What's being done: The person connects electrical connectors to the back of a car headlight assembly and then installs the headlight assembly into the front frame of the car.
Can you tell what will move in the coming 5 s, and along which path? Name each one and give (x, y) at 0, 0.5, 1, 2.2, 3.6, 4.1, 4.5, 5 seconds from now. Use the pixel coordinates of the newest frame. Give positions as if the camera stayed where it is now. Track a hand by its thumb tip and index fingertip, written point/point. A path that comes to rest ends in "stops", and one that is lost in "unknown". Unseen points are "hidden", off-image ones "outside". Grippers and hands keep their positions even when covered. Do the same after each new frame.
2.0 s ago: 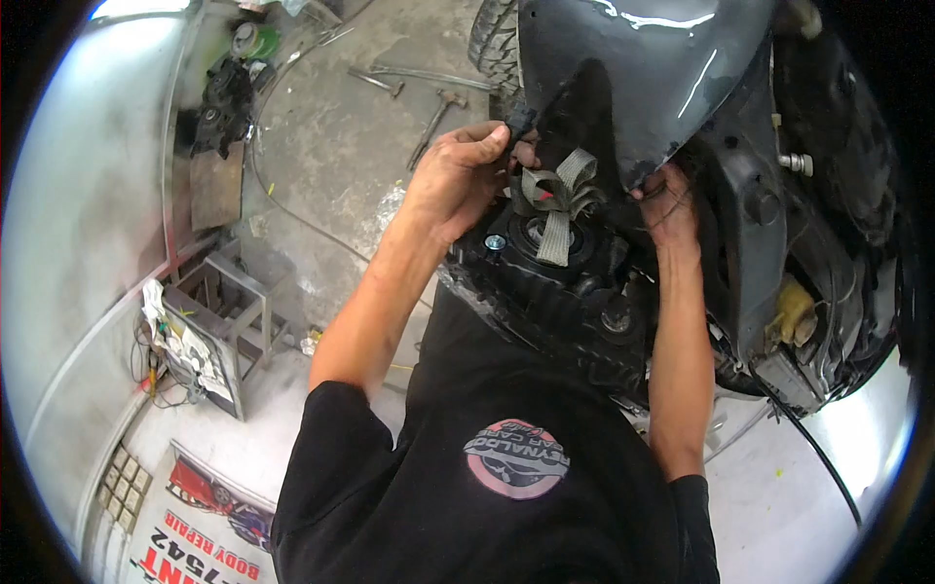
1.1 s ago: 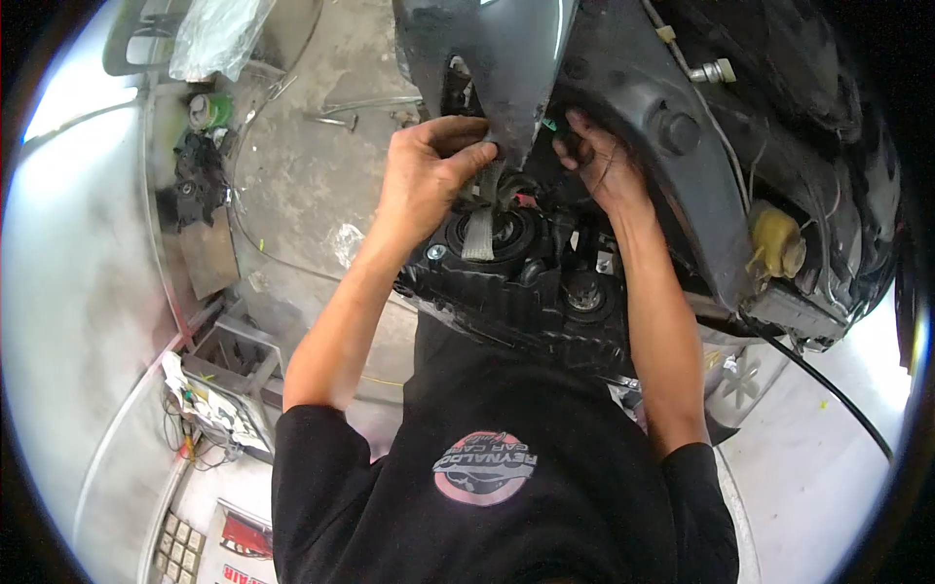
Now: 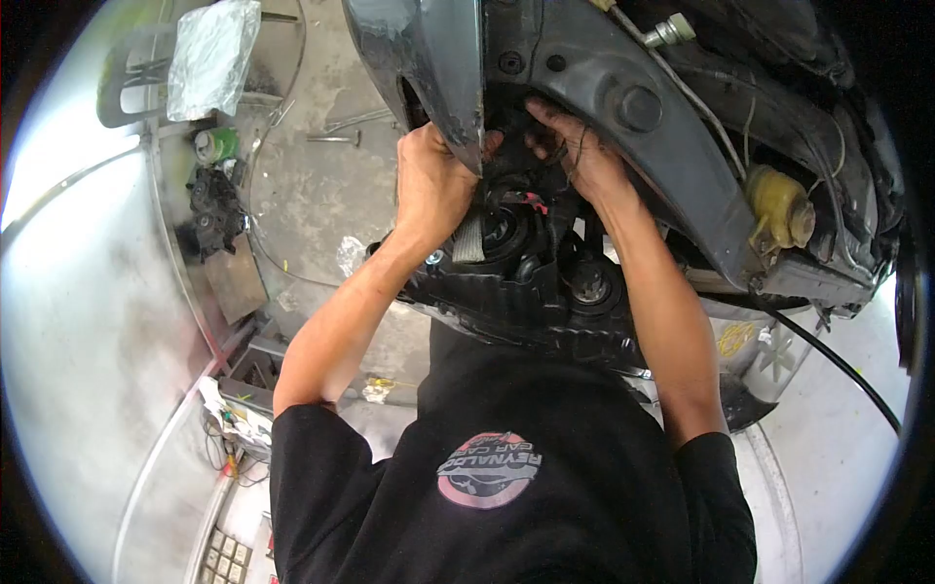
left hand: (493, 137)/(481, 136) (496, 139)/(487, 126) (493, 143)/(484, 128) (500, 142)/(484, 132) (505, 133)/(489, 133) (516, 133)/(504, 132) (515, 132)/(502, 128) (498, 130)/(490, 134)
right hand: (559, 108)/(538, 103) (558, 103)/(530, 99) (546, 111)/(535, 93) (539, 108)/(534, 87) (581, 104)/(523, 105) (552, 90)/(516, 99) (552, 94)/(524, 98) (557, 137)/(539, 130)

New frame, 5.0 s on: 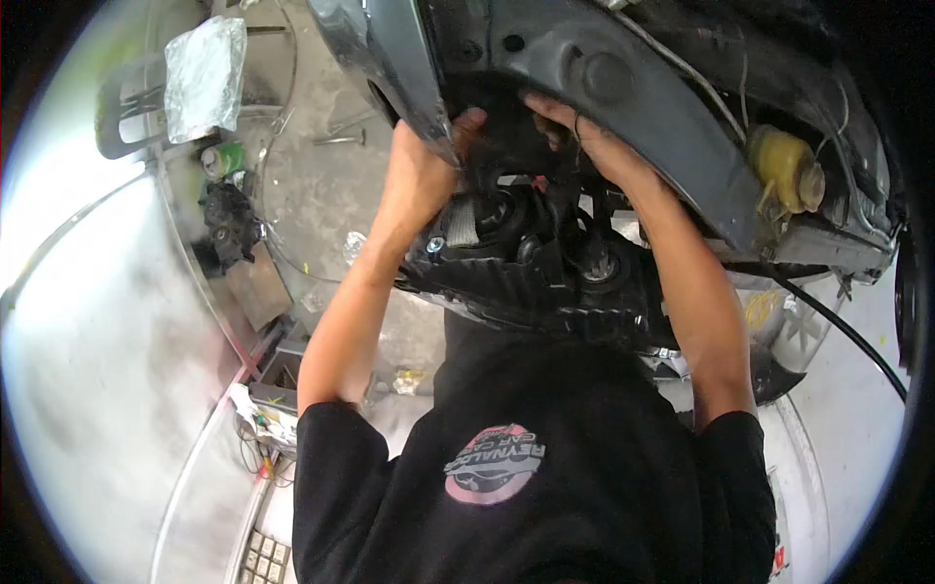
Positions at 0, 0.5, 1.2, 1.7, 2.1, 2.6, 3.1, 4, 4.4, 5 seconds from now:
black headlight assembly: (526, 263) (556, 264) (552, 269) (549, 276) stops
black plug on sleeved cable: hidden (582, 197) (616, 196) (625, 222) (608, 219) (625, 252) (608, 231) (602, 226) (612, 224) (597, 236)
left hand: (478, 115)/(474, 120) (484, 188)/(474, 148) (562, 203)/(558, 175) (613, 222)/(605, 192) (604, 196)/(603, 188) (583, 184)/(592, 186) (589, 192)/(597, 178) (598, 227)/(607, 184) (606, 221)/(602, 195) (588, 221)/(598, 200)
right hand: (542, 115)/(525, 109) (583, 153)/(585, 148) (634, 194)/(617, 182) (643, 222)/(618, 175) (647, 242)/(618, 194) (651, 263)/(618, 224) (614, 241)/(612, 209) (606, 235)/(612, 213) (615, 232)/(611, 204) (600, 242)/(601, 235)

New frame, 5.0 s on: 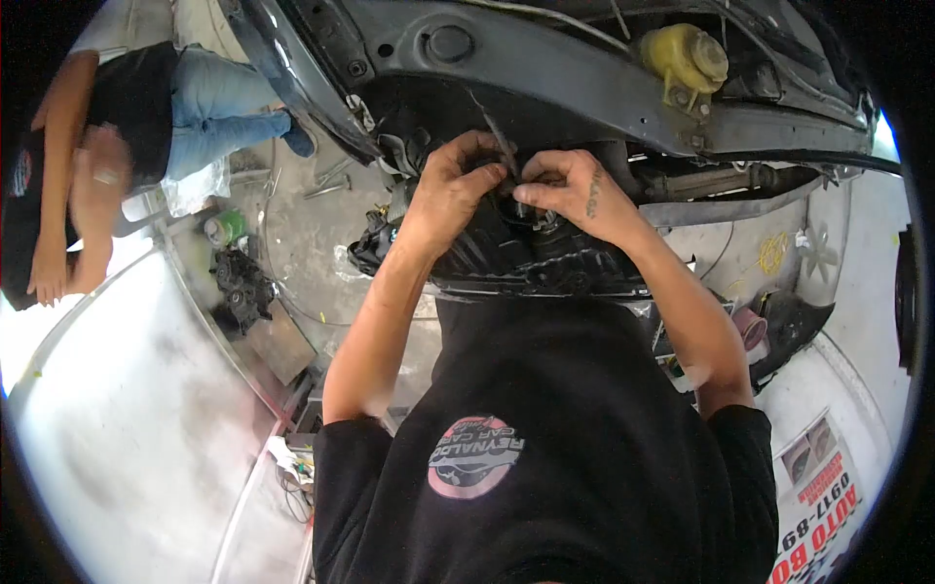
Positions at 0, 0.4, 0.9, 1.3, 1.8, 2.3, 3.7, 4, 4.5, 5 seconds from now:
black plug on sleeved cable: (522, 185) (551, 181) (551, 177) (543, 184) (533, 199) (530, 190) (528, 187) (527, 187) (563, 184) (560, 184)
black oval socket connector: hidden (496, 178) (517, 210) (510, 220) (502, 234) (504, 216) (511, 215) (517, 216) (550, 232) (548, 222)
left hand: (503, 172)/(511, 154) (507, 200)/(504, 130) (529, 227)/(509, 180) (514, 237)/(512, 213) (508, 247)/(509, 221) (510, 235)/(504, 206) (513, 236)/(506, 207) (516, 236)/(511, 211) (548, 252)/(539, 223) (546, 244)/(534, 222)
right hand: (524, 189)/(531, 187) (563, 162)/(537, 154) (572, 163)/(538, 151) (561, 164)/(533, 158) (543, 179)/(543, 181) (530, 158)/(543, 173) (525, 155)/(530, 171) (524, 153)/(527, 168) (563, 152)/(558, 163) (560, 150)/(553, 162)

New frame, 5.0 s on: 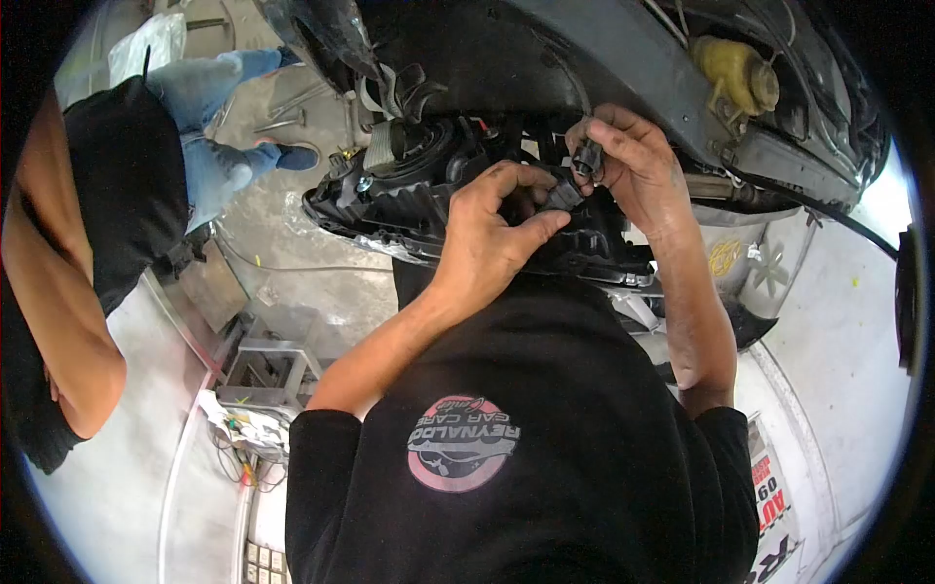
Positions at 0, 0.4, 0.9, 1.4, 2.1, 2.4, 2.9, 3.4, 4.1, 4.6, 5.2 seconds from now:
black plug on sleeved cable: (587, 158) (584, 158) (562, 149) (556, 149) (556, 149) (555, 149) (560, 157) stops
black oval socket connector: (562, 196) (552, 188) (540, 168) (539, 169) (541, 166) (537, 161) (543, 170) (543, 173) (554, 174) stops
left hand: (557, 220)/(546, 193) (548, 203)/(544, 179) (528, 170)/(546, 174) (524, 165)/(547, 173) (536, 169)/(544, 162) (537, 168)/(542, 161) (543, 180)/(541, 169) (544, 181)/(542, 173) (555, 195)/(538, 177) (558, 197)/(540, 177) (551, 196)/(534, 178)
right hand: (599, 122)/(582, 132) (595, 122)/(578, 132) (570, 114)/(567, 127) (557, 115)/(564, 134) (559, 118)/(569, 136) (566, 129)/(574, 143) (569, 135)/(558, 138) (570, 142)/(557, 145) (597, 146)/(568, 135) (594, 154)/(564, 137) (588, 157)/(562, 137)

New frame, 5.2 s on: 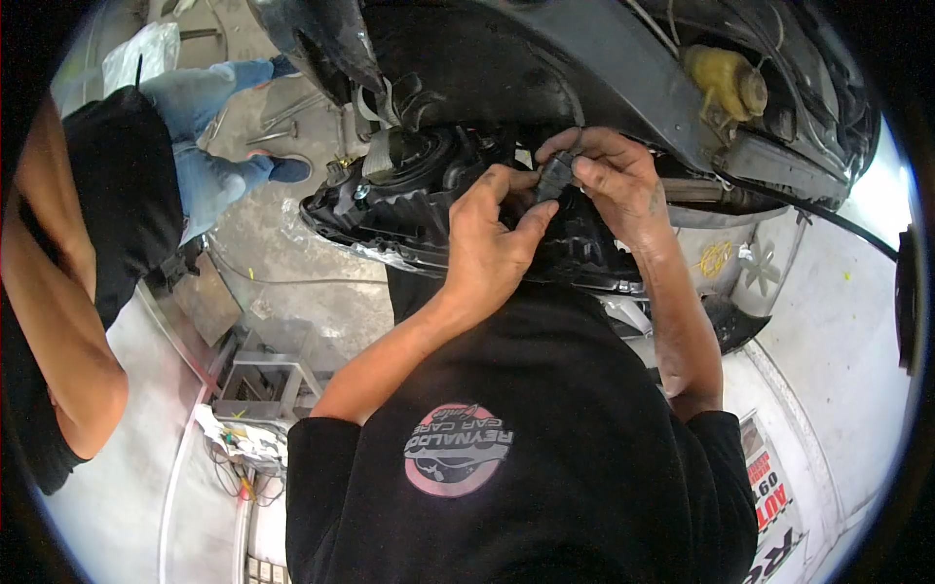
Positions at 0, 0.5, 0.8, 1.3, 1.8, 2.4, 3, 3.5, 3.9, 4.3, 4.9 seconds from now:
black plug on sleeved cable: (560, 168) (558, 168) (558, 165) (558, 170) (557, 169) (553, 166) (546, 150) (545, 153) (549, 159) (558, 164) (554, 170)
black oval socket connector: (549, 187) (546, 185) (546, 184) (545, 187) (547, 187) (540, 183) (534, 170) (533, 170) (535, 173) (544, 177) (541, 181)
left hand: (548, 206)/(531, 189) (549, 203)/(530, 190) (549, 202)/(531, 186) (549, 206)/(531, 187) (552, 206)/(531, 187) (541, 195)/(535, 184) (524, 171)/(545, 193) (531, 171)/(543, 193) (532, 172)/(540, 193) (541, 181)/(536, 189) (540, 182)/(535, 192)
right hand: (584, 167)/(558, 148) (583, 165)/(557, 149) (579, 156)/(556, 142) (582, 161)/(554, 146) (576, 158)/(552, 143) (566, 149)/(554, 138) (548, 117)/(549, 139) (555, 122)/(552, 147) (558, 130)/(556, 154) (568, 137)/(563, 150) (561, 149)/(565, 171)

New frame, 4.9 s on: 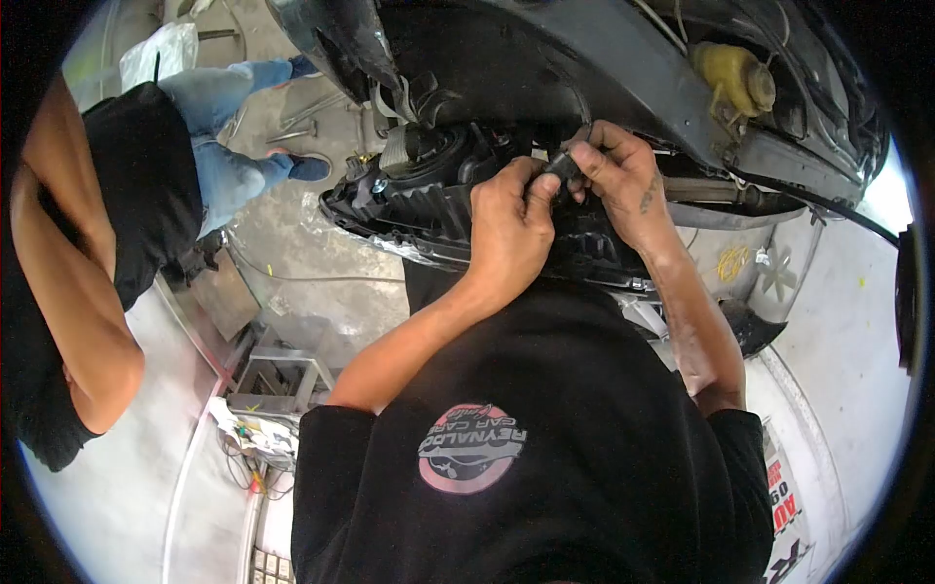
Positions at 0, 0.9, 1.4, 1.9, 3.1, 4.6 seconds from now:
black plug on sleeved cable: (567, 165) (564, 152) (559, 153) (559, 155) (554, 153) (551, 153)
left hand: (553, 176)/(548, 186) (554, 171)/(554, 199) (561, 168)/(557, 187) (561, 172)/(547, 198) (561, 175)/(547, 200) (556, 177)/(544, 157)
right hand: (573, 144)/(578, 167) (573, 126)/(560, 140) (567, 141)/(554, 141) (571, 137)/(558, 140) (562, 140)/(545, 141) (568, 142)/(541, 141)

